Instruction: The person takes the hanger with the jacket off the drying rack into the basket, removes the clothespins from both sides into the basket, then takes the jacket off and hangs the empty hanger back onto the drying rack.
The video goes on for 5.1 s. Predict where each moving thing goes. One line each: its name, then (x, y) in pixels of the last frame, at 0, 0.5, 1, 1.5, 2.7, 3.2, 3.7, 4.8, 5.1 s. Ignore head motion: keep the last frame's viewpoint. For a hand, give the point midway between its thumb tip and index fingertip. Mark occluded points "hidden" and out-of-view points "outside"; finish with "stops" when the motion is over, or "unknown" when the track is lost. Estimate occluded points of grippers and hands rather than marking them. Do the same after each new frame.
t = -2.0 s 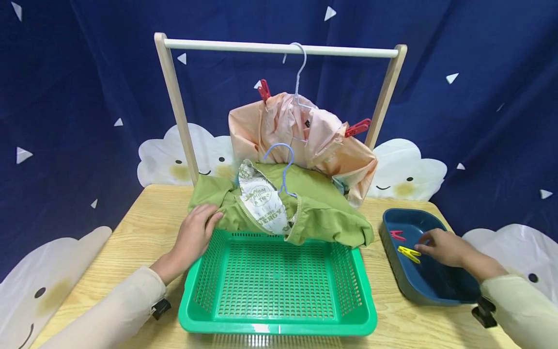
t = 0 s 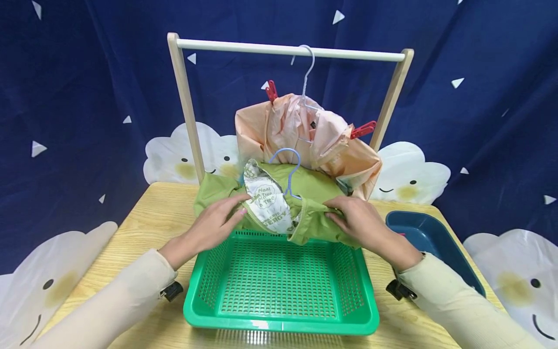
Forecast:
blue wire hanger: (289, 193) (289, 187) (277, 178) (268, 179) (267, 179) (268, 182) (271, 188) (287, 188) (300, 187)
green jacket: (289, 207) (287, 206) (283, 200) (290, 200) (298, 213) stops
left hand: (251, 202) (252, 203) (242, 190) (234, 183) (231, 185) (233, 185) (235, 188) (223, 184) (213, 184)
right hand: (327, 211) (314, 204) (320, 190) (361, 183) (308, 257) (315, 241) (335, 198) (351, 210) (363, 209)

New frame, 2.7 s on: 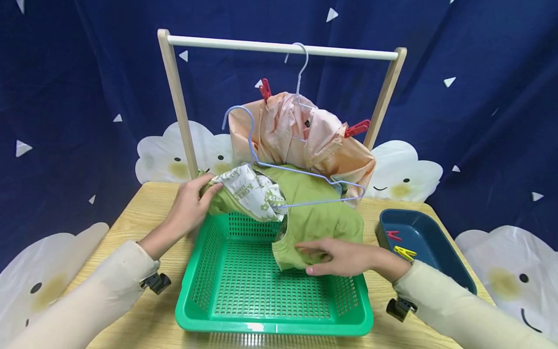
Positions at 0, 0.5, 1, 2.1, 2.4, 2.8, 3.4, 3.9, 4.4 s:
blue wire hanger: (262, 178) (262, 181) (266, 187) (282, 188) (295, 186) (313, 184) (330, 158) (321, 161) (310, 164)
green jacket: (292, 212) (292, 213) (291, 214) (290, 213) (289, 212) (285, 210) (288, 213) (285, 218) (283, 220)
left hand: (225, 185) (227, 185) (229, 188) (216, 184) (207, 183) (194, 179) (226, 185) (269, 235) (266, 251)
right hand: (303, 256) (309, 240) (330, 197) (345, 209) (357, 207) (375, 208) (381, 196) (371, 197) (364, 198)

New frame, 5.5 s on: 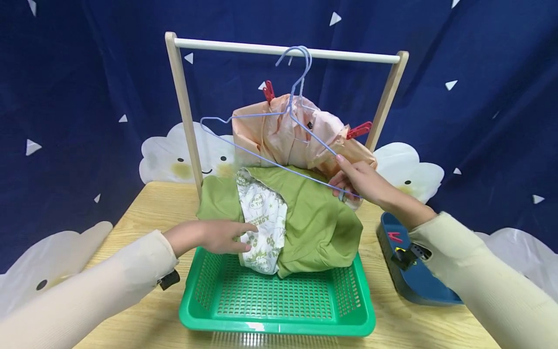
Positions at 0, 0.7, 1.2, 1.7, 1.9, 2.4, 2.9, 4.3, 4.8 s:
blue wire hanger: (283, 137) (258, 116) (241, 110) (235, 122) stops
green jacket: (285, 221) (285, 221) (285, 221) (285, 221) (285, 221) (285, 221) (285, 221) (286, 210) (283, 222)
left hand: (258, 238) (257, 238) (259, 239) (259, 241) (260, 239) (254, 209) (232, 185) (246, 179) (260, 200)
right hand: (336, 172) (312, 150) (293, 142) (286, 154) (291, 160) (310, 179) (331, 191) (331, 187) (319, 210)

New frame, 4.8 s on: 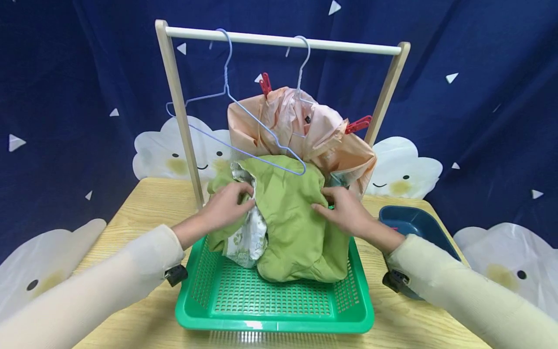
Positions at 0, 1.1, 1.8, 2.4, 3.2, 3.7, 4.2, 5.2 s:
green jacket: (281, 219) (274, 226) (274, 227) (274, 226) (269, 248) (268, 247) (272, 249) (274, 262)
left hand: (257, 196) (251, 239) (250, 179) (251, 178) (267, 255) (275, 213) (271, 211) (276, 256)
right hand: (317, 206) (321, 224) (304, 187) (311, 189) (300, 267) (296, 216) (301, 224) (301, 208)

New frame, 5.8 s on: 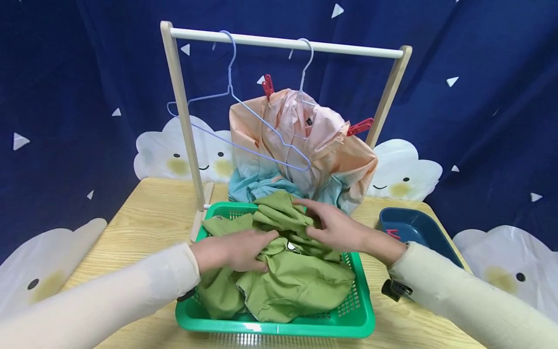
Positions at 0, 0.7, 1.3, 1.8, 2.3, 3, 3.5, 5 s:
green jacket: (276, 262) (276, 264) (276, 270) (277, 274) (278, 274) (279, 275) (278, 275) (277, 271)
left hand: (277, 254) (281, 248) (274, 264) (275, 270) (275, 273) (275, 274) (275, 275) (271, 248)
right hand: (300, 217) (299, 269) (294, 280) (292, 282) stops

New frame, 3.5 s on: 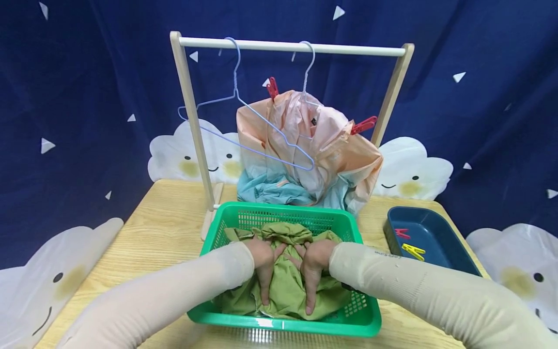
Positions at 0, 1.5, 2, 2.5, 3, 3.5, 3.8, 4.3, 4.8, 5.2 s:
left hand: (282, 272) (277, 246) (274, 236) (264, 214) (248, 194) (230, 173) (214, 160) (192, 137) (204, 136) (204, 136)

